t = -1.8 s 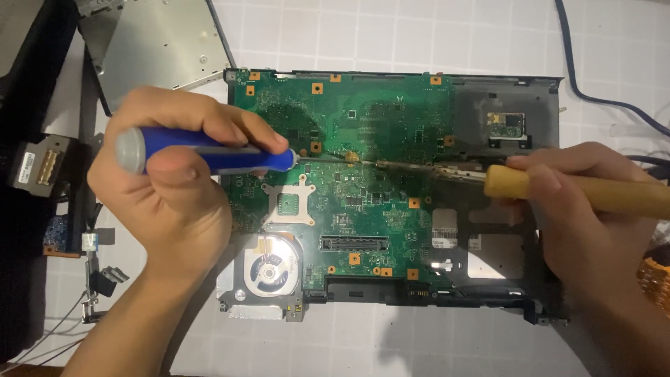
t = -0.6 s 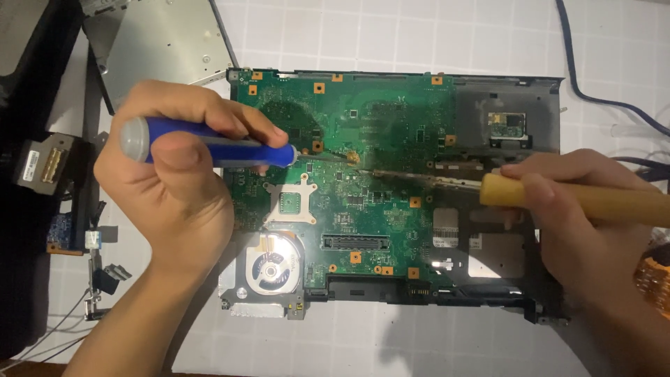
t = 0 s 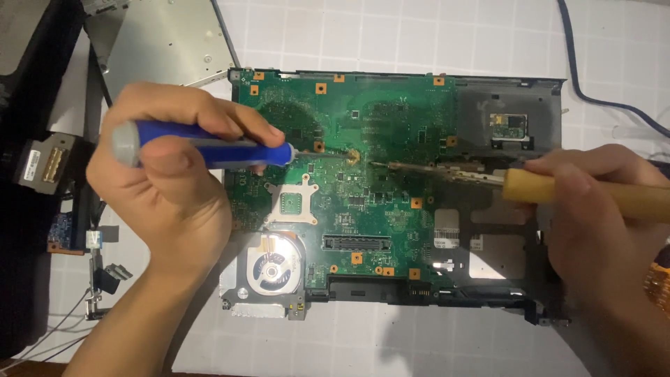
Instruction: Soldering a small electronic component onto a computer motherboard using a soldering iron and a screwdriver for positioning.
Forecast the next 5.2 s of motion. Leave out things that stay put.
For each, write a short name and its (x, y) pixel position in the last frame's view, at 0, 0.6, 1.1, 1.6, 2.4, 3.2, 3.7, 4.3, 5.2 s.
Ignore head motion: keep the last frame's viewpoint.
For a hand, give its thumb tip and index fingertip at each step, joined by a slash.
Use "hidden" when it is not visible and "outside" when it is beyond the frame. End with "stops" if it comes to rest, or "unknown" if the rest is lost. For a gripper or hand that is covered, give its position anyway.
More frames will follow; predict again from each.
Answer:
blue and gray screwdriver: (228, 153) (237, 157) (226, 155) (228, 160) (225, 161) (226, 161) (227, 163) (226, 162) (235, 171)
soldering iron with wooden handle: (532, 187) (531, 187) (528, 190) (521, 193) (515, 196) (521, 193) (518, 193) (521, 193) (535, 190)
small amber rosin chunk: (353, 156) (354, 161) (351, 166) (349, 168) (349, 168) (347, 174) (346, 173) stops
left hand: (166, 148)/(227, 127) (185, 152)/(238, 132) (161, 156)/(227, 128) (174, 157)/(232, 131) (175, 151)/(229, 133) (177, 152)/(228, 133) (178, 152)/(232, 130) (180, 160)/(232, 134) (188, 177)/(241, 147)
right hand: (560, 168)/(541, 177) (559, 168)/(537, 178) (563, 172)/(547, 178) (543, 177)/(524, 183) (526, 176)/(518, 183) (538, 176)/(523, 183) (535, 174)/(520, 182) (530, 173)/(519, 187) (563, 173)/(553, 190)

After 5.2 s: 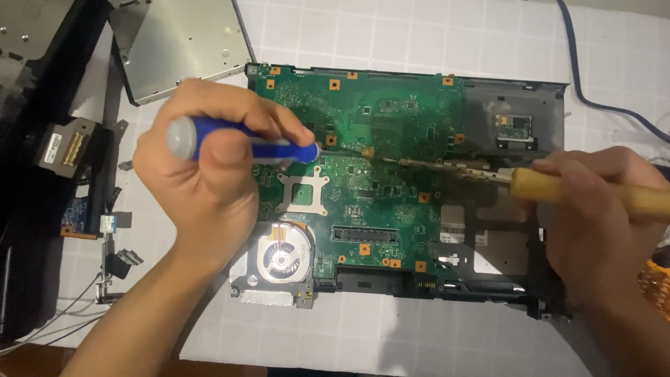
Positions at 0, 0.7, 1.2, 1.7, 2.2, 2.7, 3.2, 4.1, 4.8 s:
blue and gray screwdriver: (266, 150) (257, 145) (253, 144) (263, 151) (262, 146) (259, 142) (256, 140) stops
soldering iron with wooden handle: (540, 187) (525, 189) stops
left hand: (231, 147)/(268, 131) (217, 133)/(256, 124) (212, 133)/(253, 121) (228, 138)/(266, 130) (225, 117)/(260, 125) (218, 117)/(258, 119) (214, 111)/(256, 115) (209, 105)/(255, 116) (203, 110)/(252, 119)
right hand: (567, 170)/(557, 187) (537, 173)/(523, 181) (541, 170)/(526, 180) (542, 164)/(538, 184) (544, 164)/(534, 184) (546, 168)/(533, 183) (545, 165)/(537, 179) (541, 169)/(537, 186) (546, 172)/(538, 187)

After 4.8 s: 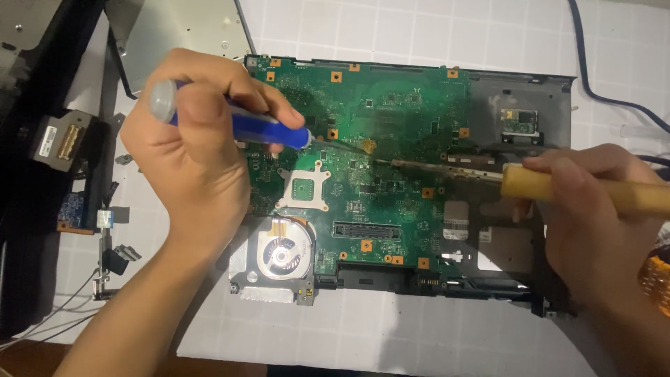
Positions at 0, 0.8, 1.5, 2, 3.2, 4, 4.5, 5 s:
blue and gray screwdriver: (251, 127) (244, 124) (254, 130) (252, 124) (255, 126) (251, 145) (276, 160) (271, 146)
soldering iron with wooden handle: (533, 185) (527, 183) (539, 179) (533, 179) (536, 182) (548, 179) stops
small amber rosin chunk: (370, 146) (370, 146) (370, 146) (369, 147) (369, 146) (370, 147) (385, 147) (384, 146)
left hand: (200, 93)/(252, 108) (183, 83)/(242, 109) (194, 102)/(253, 103) (204, 90)/(252, 105) (210, 88)/(252, 104) (189, 136)/(255, 122) (257, 191)/(290, 156) (239, 151)/(275, 130)
right hand: (553, 166)/(544, 181) (541, 162)/(538, 177) (561, 159)/(553, 177) (546, 158)/(544, 176) (557, 161)/(548, 176) (573, 162)/(561, 177) stops

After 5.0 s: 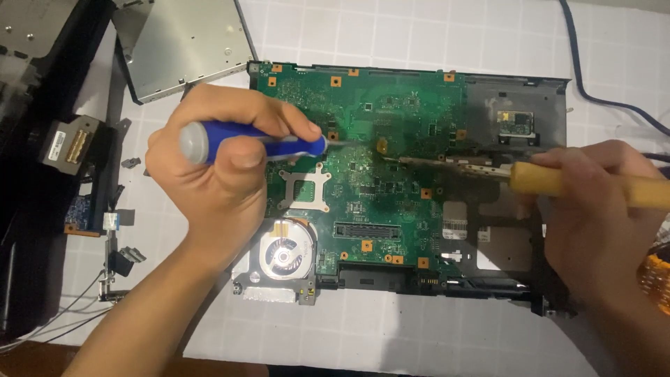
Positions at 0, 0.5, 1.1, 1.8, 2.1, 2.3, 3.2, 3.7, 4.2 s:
blue and gray screwdriver: (273, 147) (253, 144) (279, 150) (268, 150) (274, 152) (264, 150) (267, 148) stops
small amber rosin chunk: (382, 146) (374, 150) (375, 141) (376, 139) (371, 140) stops
left hand: (244, 150)/(277, 132) (206, 131)/(255, 114) (255, 167)/(287, 148) (240, 159)/(278, 135) (264, 178)/(290, 145) (229, 170)/(272, 145) (241, 164)/(272, 139) stops
right hand: (566, 162)/(560, 180) (568, 162)/(558, 183) (562, 162)/(554, 179) (566, 159)/(555, 173) (575, 157)/(564, 177) (566, 152)/(556, 172) (548, 151)/(546, 171) (550, 154)/(541, 165) (551, 160)/(541, 168)

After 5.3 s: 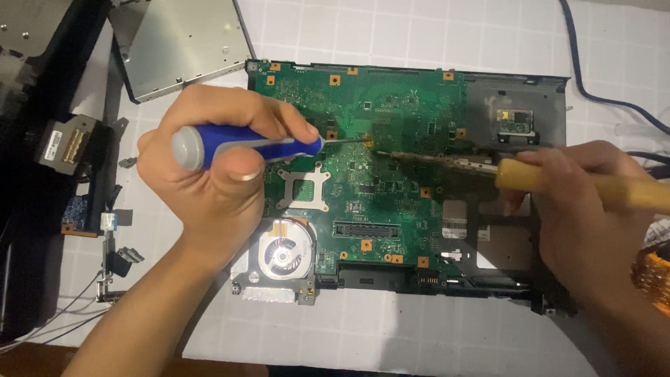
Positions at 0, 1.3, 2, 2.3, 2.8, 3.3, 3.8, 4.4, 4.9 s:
blue and gray screwdriver: (267, 147) (281, 144) (270, 147) (267, 146) (269, 147) (267, 147) (250, 142) (229, 116) (160, 111)
soldering iron with wooden handle: (527, 177) (535, 174) (529, 173) (528, 173) (524, 177) (526, 179) (525, 177) (538, 172) (552, 176)
left hand: (239, 164)/(274, 143) (273, 173)/(288, 139) (253, 167)/(277, 143) (247, 164)/(275, 142) (252, 164)/(277, 141) (249, 165)/(273, 137) (232, 177)/(261, 136) (148, 65)/(214, 81) (215, 84)/(211, 62)
right hand: (538, 151)/(529, 166) (559, 153)/(543, 166) (552, 152)/(534, 163) (551, 149)/(532, 164) (542, 157)/(530, 172) (545, 154)/(535, 171) (539, 152)/(535, 171) (560, 152)/(546, 167) (570, 149)/(566, 177)

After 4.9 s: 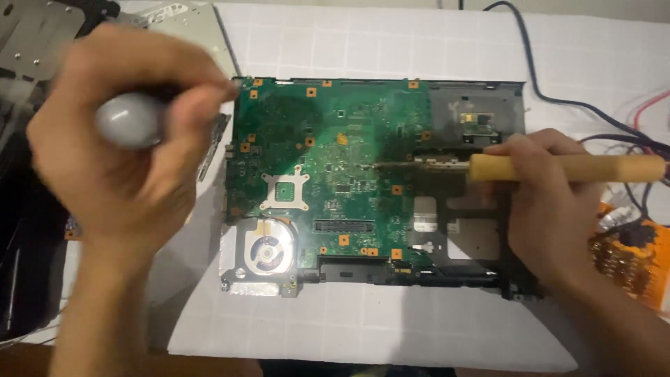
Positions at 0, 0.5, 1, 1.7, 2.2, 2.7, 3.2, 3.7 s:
blue and gray screwdriver: (141, 113) (305, 135) (314, 142) (318, 138) (319, 140) (323, 144) (326, 144) (335, 138)
small amber rosin chunk: (342, 139) (342, 139) (342, 139) (347, 137) (349, 137) (350, 136) (354, 134) (359, 128)
left hand: (181, 92)/(183, 77) (334, 142)/(320, 130) (317, 140)/(335, 134) (329, 142)/(334, 139) (323, 139)/(334, 133) (319, 138)/(342, 137) (314, 140)/(345, 133) (322, 127)/(350, 122)
right hand: (515, 143)/(513, 167) (517, 142)/(506, 170) (515, 145)/(506, 168) (512, 147)/(496, 170) (512, 149)/(493, 169) (507, 144)/(486, 165) stops

